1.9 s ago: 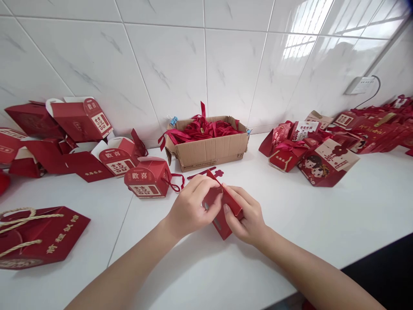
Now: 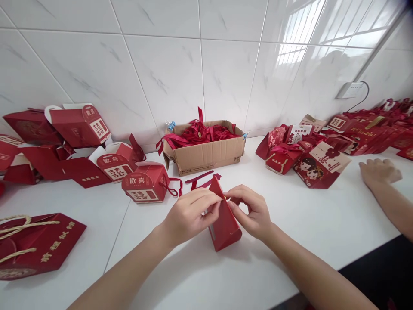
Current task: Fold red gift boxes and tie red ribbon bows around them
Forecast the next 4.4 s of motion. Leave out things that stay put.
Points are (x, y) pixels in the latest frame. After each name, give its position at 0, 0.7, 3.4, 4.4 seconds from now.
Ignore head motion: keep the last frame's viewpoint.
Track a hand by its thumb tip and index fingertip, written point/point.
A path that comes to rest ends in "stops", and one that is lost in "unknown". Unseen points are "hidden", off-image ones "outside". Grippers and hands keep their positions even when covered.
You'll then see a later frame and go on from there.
red gift box with window: (224, 220) (224, 222) (200, 234) (226, 226)
red strap handle with flower-shaped end: (203, 177) (203, 177) (206, 160) (228, 184)
left hand: (216, 203)/(223, 206) (218, 204)/(226, 191) (189, 218)/(193, 227) (229, 223)/(222, 212)
right hand: (231, 202)/(222, 197) (228, 199)/(223, 198) (220, 164)/(221, 166) (227, 161)/(216, 183)

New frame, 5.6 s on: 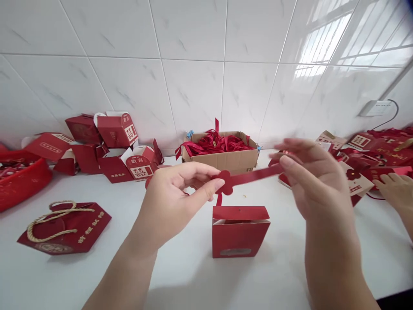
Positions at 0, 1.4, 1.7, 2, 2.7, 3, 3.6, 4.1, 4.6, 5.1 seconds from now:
red strap handle with flower-shaped end: (248, 177) (235, 157) (242, 152) (262, 155) (272, 148) (281, 158) (322, 193) (321, 195) (319, 187) (314, 164)
small gold fastener pin: hidden (244, 191) (255, 171) (248, 172) (251, 174) (262, 177) hidden hidden (253, 188) (260, 175)
left hand: (221, 183)/(218, 178) (214, 162)/(209, 152) (223, 159)/(220, 159) (235, 167)/(235, 168) (239, 175)/(243, 171) (244, 185)/(256, 182) (240, 192)/(261, 183) (239, 192)/(256, 190) (227, 180)/(232, 182) (205, 163)/(211, 167)
right hand: (283, 160)/(283, 145) (243, 190)/(243, 188) (256, 171)/(256, 175) (255, 178)/(256, 181) (254, 176)/(254, 181) (261, 181)/(260, 180) (267, 192)/(258, 188) (262, 195)/(253, 193) (263, 194)/(259, 190) (268, 183)/(265, 177)

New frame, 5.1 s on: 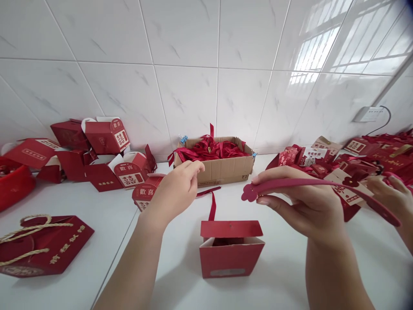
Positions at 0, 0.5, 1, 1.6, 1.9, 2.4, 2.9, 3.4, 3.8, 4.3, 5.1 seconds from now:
red gift box with window: (230, 250) (230, 250) (230, 250) (230, 250) (230, 250) (229, 248) (229, 249) (229, 250) (229, 250) (230, 248) (241, 243)
red strap handle with flower-shaped end: (310, 182) (252, 161) (220, 175) (234, 185) (229, 186) (234, 195) (229, 223) (232, 220) (232, 222) (229, 217) (244, 200)
small gold fastener pin: (251, 190) hidden hidden (230, 191) (226, 189) (226, 201) hidden hidden hidden hidden hidden
left hand: (196, 174)/(202, 177) (226, 193)/(224, 203) (212, 179)/(208, 192) (221, 186)/(218, 201) (217, 183)/(214, 200) (220, 194)/(216, 214) (208, 232)/(199, 245) (214, 220)/(198, 241) (212, 228)/(196, 248) (209, 224)/(202, 240) (236, 197)/(231, 211)
right hand: (261, 199)/(257, 195) (236, 190)/(236, 195) (239, 188)/(240, 191) (239, 191)/(242, 195) (258, 271)/(237, 210) (237, 246)/(238, 213) (238, 246)/(240, 213) (237, 247)/(241, 210) (237, 246)/(240, 211) (240, 229)/(239, 221) (246, 222)/(254, 216)

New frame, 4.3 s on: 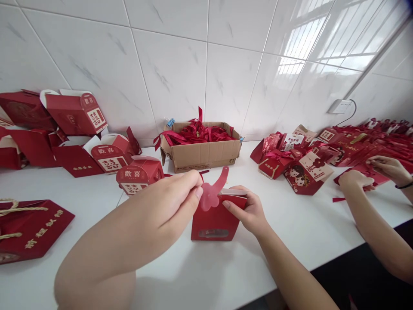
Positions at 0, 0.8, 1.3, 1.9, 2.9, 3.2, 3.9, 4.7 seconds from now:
red gift box with window: (216, 219) (227, 213) (230, 212) (235, 213) (228, 212) stops
red strap handle with flower-shaped end: (216, 187) (230, 175) (240, 181) (251, 178) (247, 178) (247, 178) (246, 175) (245, 175)
left hand: (198, 193)/(191, 208) (223, 172)/(218, 185) (231, 183)/(224, 195) (225, 184)/(221, 195) (229, 183)/(230, 181) (230, 182)/(232, 190) (231, 179)/(234, 185) (230, 180)/(233, 181)
right hand: (225, 201)/(225, 195) (231, 196)/(238, 190) (236, 191)/(244, 183) (242, 194)/(240, 190) (244, 193)/(234, 192) (243, 193)/(235, 191) (243, 188)/(236, 187) (243, 188)/(236, 188)

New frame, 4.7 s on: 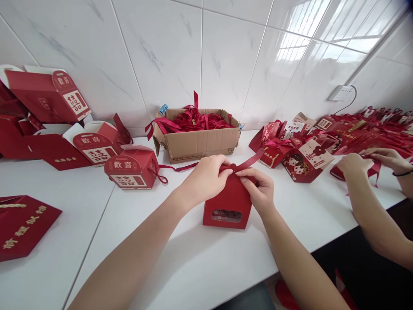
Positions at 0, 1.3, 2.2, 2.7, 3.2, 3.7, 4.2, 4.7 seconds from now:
red gift box with window: (228, 202) (230, 200) (229, 201) (229, 201) (229, 204) (229, 203) (229, 203) (205, 171)
red strap handle with flower-shaped end: (247, 164) (244, 164) (243, 166) (243, 165) (242, 166) (243, 165) (242, 165) (207, 133)
left hand: (230, 169)/(233, 171) (230, 169)/(233, 175) (230, 168)/(229, 174) (229, 168)/(231, 173) (230, 169)/(233, 173) (230, 168)/(231, 174) (229, 169)/(230, 175) (196, 145)/(196, 144)
right hand: (244, 177)/(236, 177) (242, 163)/(239, 165) (244, 162)/(246, 168) (245, 161)/(246, 166) (245, 161)/(245, 166) (245, 161)/(245, 166) (244, 161)/(244, 165) (248, 160)/(245, 150)

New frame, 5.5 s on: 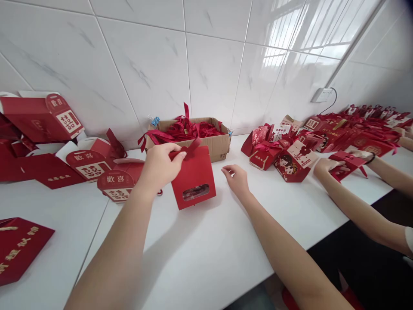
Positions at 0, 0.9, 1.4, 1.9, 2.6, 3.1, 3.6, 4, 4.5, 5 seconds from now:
red gift box with window: (194, 180) (219, 189) (219, 189) (218, 189) (218, 190) (217, 189) (218, 189) (219, 189) (221, 188) (221, 168)
red strap handle with flower-shaped end: (193, 146) (223, 158) (223, 159) (224, 159) (224, 159) (224, 159) (225, 159) (226, 160) (227, 163) (240, 189)
left hand: (183, 155)/(182, 154) (213, 167)/(215, 170) (213, 167)/(216, 171) (213, 168)/(216, 171) (214, 168)/(217, 173) (214, 168)/(217, 173) (214, 168)/(217, 174) (215, 169)/(219, 174) (215, 171)/(219, 174) (215, 182)/(225, 181)
right hand: (223, 169)/(222, 171) (225, 171)/(224, 169) (223, 172)/(224, 170) (223, 173)/(221, 170) (224, 173)/(219, 171) (227, 172)/(218, 172) (227, 172)/(217, 172) (227, 171)/(219, 171) (222, 173)/(236, 154) (226, 187)/(229, 180)

